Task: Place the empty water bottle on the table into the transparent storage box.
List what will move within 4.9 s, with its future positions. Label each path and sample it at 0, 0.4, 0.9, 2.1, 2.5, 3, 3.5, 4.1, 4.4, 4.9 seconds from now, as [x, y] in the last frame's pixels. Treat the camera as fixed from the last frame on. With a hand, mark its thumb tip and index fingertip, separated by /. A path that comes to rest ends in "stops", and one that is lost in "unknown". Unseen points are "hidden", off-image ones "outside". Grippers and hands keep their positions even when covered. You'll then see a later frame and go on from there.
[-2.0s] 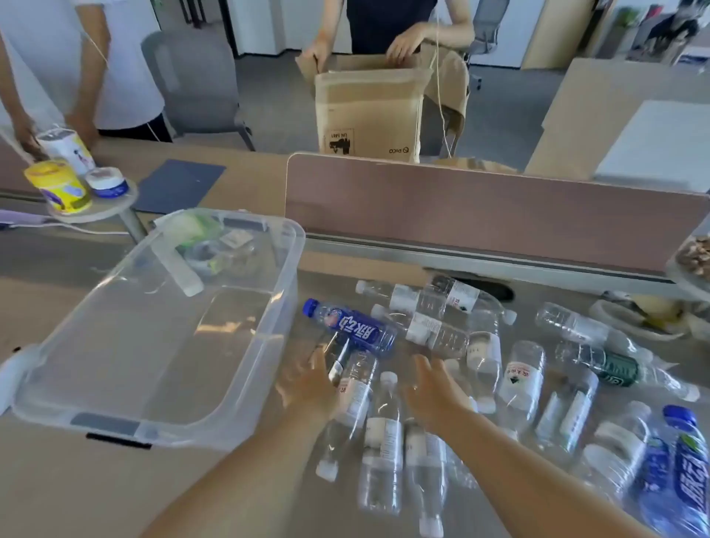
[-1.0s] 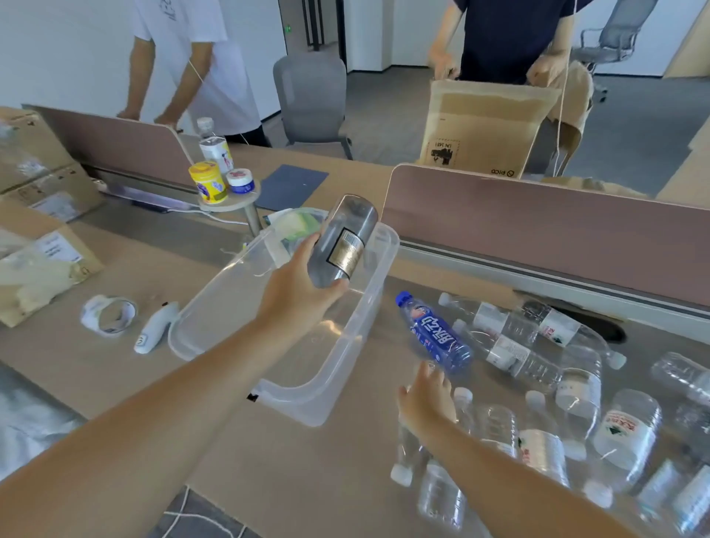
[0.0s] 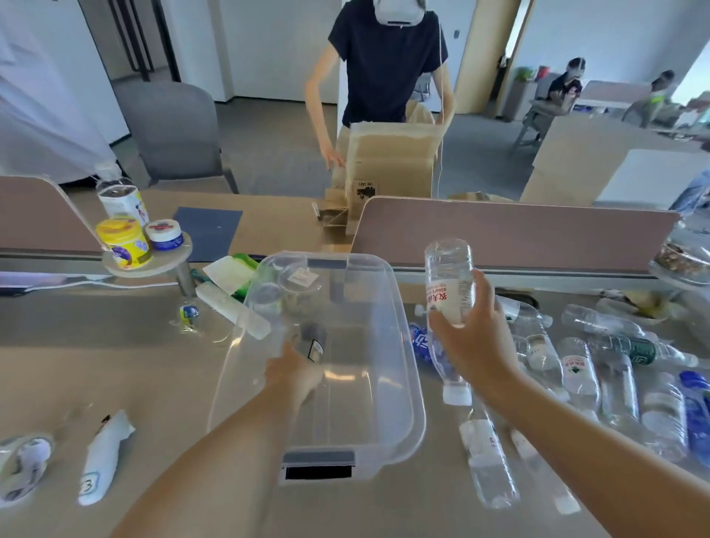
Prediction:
dark gray bottle with metallic label: [311, 347] [304, 400] [312, 398] stops
clear bottle with red and white label: [450, 311] [381, 302] [339, 391] [349, 383] stops
clear bottle with white label: [484, 446] [484, 446] [484, 446] [482, 443] [469, 434] [454, 347] [305, 350] [292, 383] [281, 385] [288, 397]
clear bottle with white label: [538, 460] [538, 460] [538, 460] [538, 460] [537, 437] [505, 411] [408, 298] [357, 357] [357, 358] [345, 393]
left hand: [320, 358]/[286, 343] [321, 378]/[305, 364] [287, 296]/[279, 285] [500, 410]/[455, 395] [514, 441]/[474, 420] [502, 355]/[467, 347] [338, 345]/[287, 337] [311, 372]/[271, 371] [310, 368]/[263, 367] [351, 288]/[324, 272]
right hand: [431, 307]/[471, 267] [363, 297]/[392, 272] [333, 374]/[341, 370] [564, 430]/[556, 408] [546, 438]/[542, 409] [500, 415]/[511, 380] [397, 304]/[421, 262] [339, 357]/[370, 321] [340, 358]/[369, 321] [441, 318]/[440, 298]

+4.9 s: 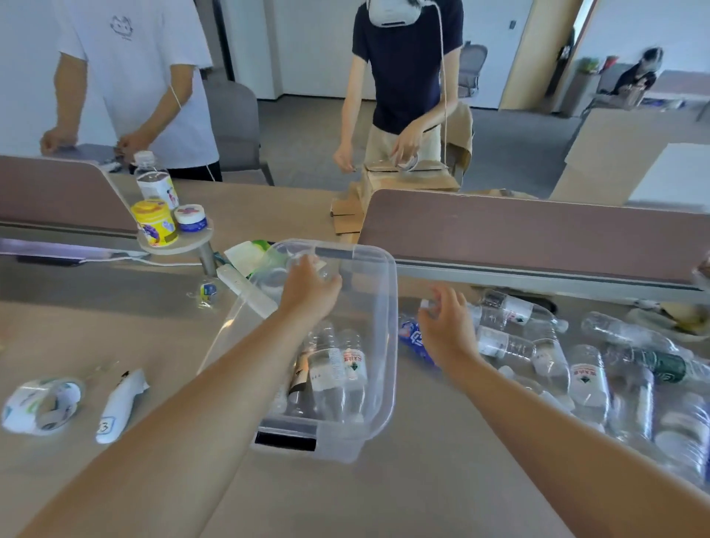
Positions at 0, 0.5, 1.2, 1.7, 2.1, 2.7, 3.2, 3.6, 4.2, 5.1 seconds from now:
clear bottle with red and white label: [538, 394] [538, 394] [539, 420] [464, 434] [526, 340] [370, 234] [282, 345] [287, 339] hidden hidden
clear bottle with red and white label: [587, 383] [587, 383] [587, 383] [593, 384] [612, 362] [484, 240] [346, 292] [355, 290] [352, 315] [352, 315]
left hand: [337, 271]/[316, 256] [525, 340]/[508, 318] [579, 434]/[563, 423] [499, 464]/[487, 443] [569, 386]/[550, 361] [404, 282]/[397, 239] [290, 340]/[275, 313] [302, 325]/[279, 314] [321, 305]/[304, 285] [588, 332]/[572, 311]
right hand: [426, 307]/[429, 288] [643, 411]/[639, 390] outside/[702, 485] [584, 415]/[574, 391] [596, 393]/[592, 378] [478, 273]/[491, 252] [343, 328]/[356, 292] [341, 326]/[355, 287] [355, 314]/[363, 303] [688, 410]/[686, 407]

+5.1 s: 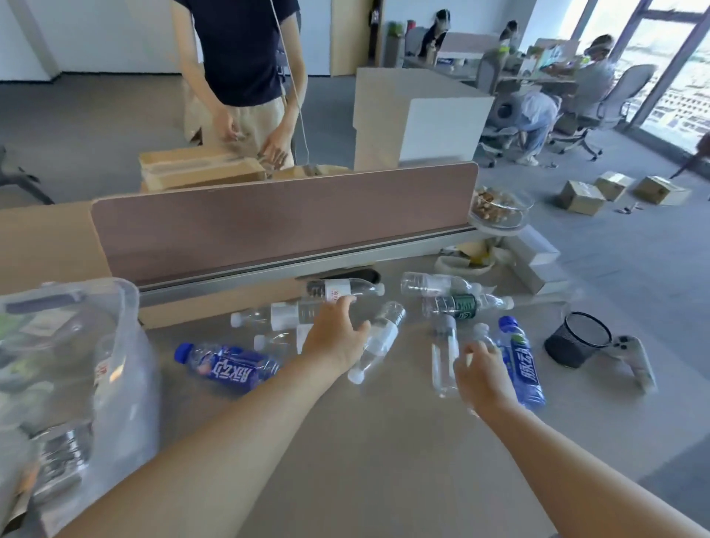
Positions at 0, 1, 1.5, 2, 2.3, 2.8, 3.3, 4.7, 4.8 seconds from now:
clear bottle with red and white label: [378, 339] [369, 286] [220, 244] outside outside hidden hidden hidden hidden
slim clear bottle with gray cap: [445, 355] [434, 348] [348, 293] [84, 334] [22, 460] outside stops
blue drink bottle: [227, 365] [227, 365] [227, 365] [227, 365] [227, 365] [227, 365] [227, 365] [172, 283] [140, 291]
clear bottle with white label: [297, 339] [297, 339] [297, 339] [297, 339] [297, 339] [297, 339] [297, 339] [295, 355] [276, 345]
left hand: [367, 318]/[355, 296] [368, 320]/[344, 280] [236, 274]/[191, 249] outside outside outside [236, 319]/[223, 295] [211, 323]/[194, 301] [183, 329]/[166, 307]
right hand: [462, 360]/[463, 354] [433, 377]/[424, 345] [350, 312]/[356, 285] [39, 376]/[67, 322] [13, 452]/[25, 407] [96, 396]/[100, 370] [331, 340]/[332, 315] [305, 375]/[316, 359] [284, 366]/[297, 349]

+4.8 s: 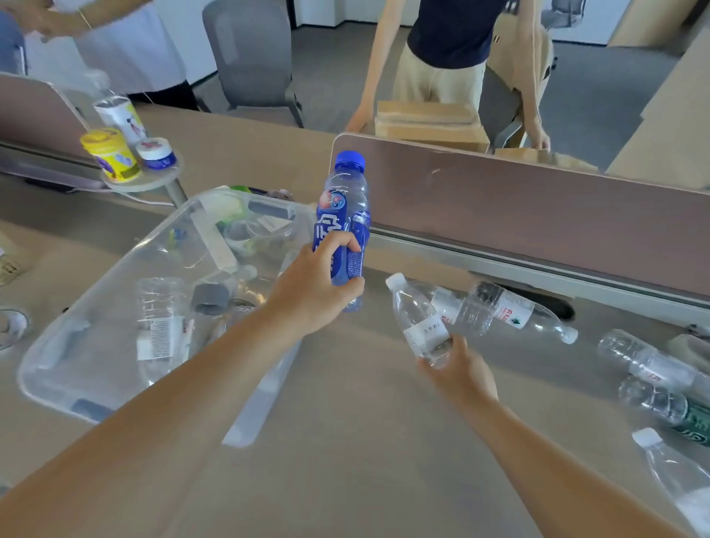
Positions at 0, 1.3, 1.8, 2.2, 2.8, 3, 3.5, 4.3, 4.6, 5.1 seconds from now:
blue drink bottle: [342, 227] [240, 281] stops
clear bottle with white label: [424, 329] [250, 290] [266, 272] [266, 272] hidden hidden hidden hidden hidden hidden
clear bottle with red and white label: [447, 305] [447, 305] [447, 305] [447, 305] [464, 283] [453, 249] [379, 197] [194, 264] hidden hidden
clear bottle with red and white label: [516, 310] [516, 310] [516, 310] [516, 310] [510, 313] [490, 322] [467, 316] [195, 228] [204, 274] hidden
left hand: [361, 279]/[358, 252] [151, 188]/[155, 153] [371, 233]/[381, 199] [471, 295]/[478, 277] [462, 293]/[459, 275] [451, 266]/[442, 245] [414, 220]/[367, 194] [210, 282]/[168, 244] [121, 214]/[104, 199] [285, 223]/[288, 196]
right hand: [423, 356]/[442, 345] [257, 262]/[283, 243] [458, 296]/[469, 281] [565, 343]/[574, 318] [496, 326]/[508, 305] [481, 341]/[495, 320] [450, 329]/[459, 338] [195, 230]/[234, 237] [195, 278]/[245, 275] [343, 307]/[331, 313]

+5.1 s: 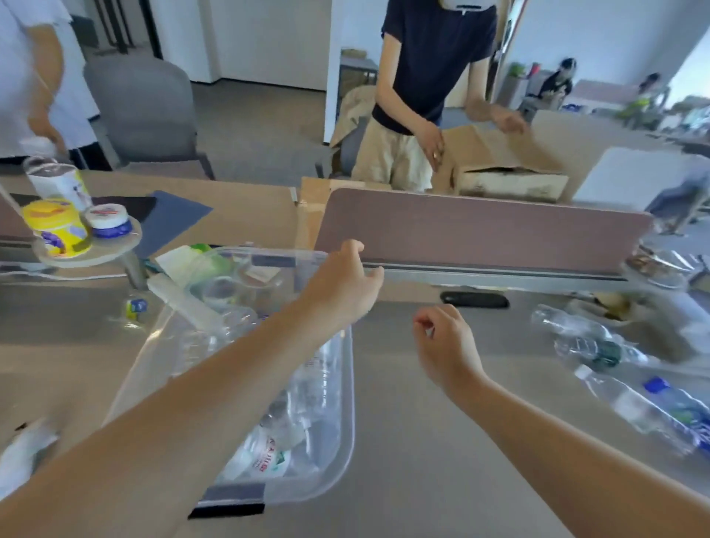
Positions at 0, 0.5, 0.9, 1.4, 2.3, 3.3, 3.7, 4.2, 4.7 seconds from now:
clear bottle with white label: [635, 408] [635, 408] [635, 408] [631, 407] [635, 324] [237, 330] hidden hidden hidden
blue drink bottle: [682, 410] [682, 410] [682, 410] [682, 410] [660, 396] [330, 285] [310, 328] [325, 355] [325, 355]
left hand: [380, 262]/[361, 241] [654, 347]/[620, 314] [708, 409]/[667, 398] [688, 402]/[625, 412] [678, 352]/[663, 334] [263, 359]/[220, 349] [236, 325]/[185, 321] [384, 263]/[364, 236] [618, 308]/[597, 287]
right hand: [420, 323]/[412, 330] outside/[701, 444] outside outside [679, 414]/[685, 368] [317, 293]/[344, 235] [295, 334]/[322, 288] [440, 307]/[433, 317] [687, 350]/[673, 351]

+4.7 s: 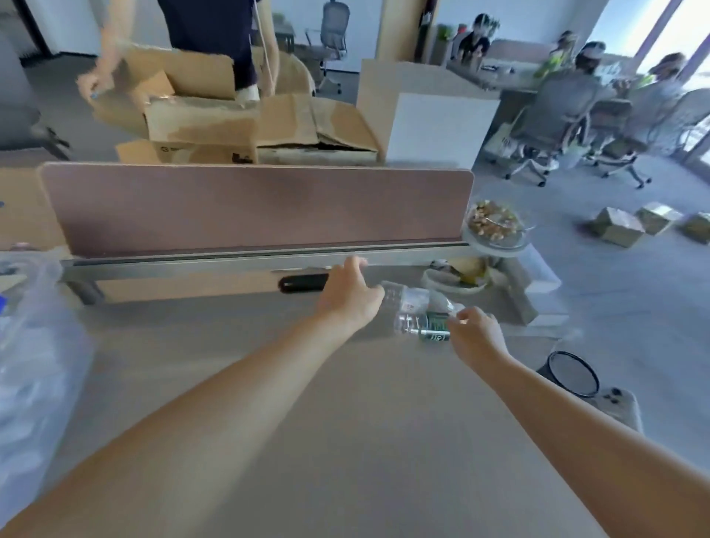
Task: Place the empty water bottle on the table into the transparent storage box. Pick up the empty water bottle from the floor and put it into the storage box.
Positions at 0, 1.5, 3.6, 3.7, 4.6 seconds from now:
clear bottle with red and white label: [416, 300] [231, 270] outside hidden hidden
clear bottle with green label: [435, 326] [370, 352] outside outside hidden
left hand: [374, 285]/[365, 262] [245, 302]/[220, 285] outside outside [484, 498]/[459, 444]
right hand: [458, 322]/[455, 323] [347, 342]/[374, 336] unknown

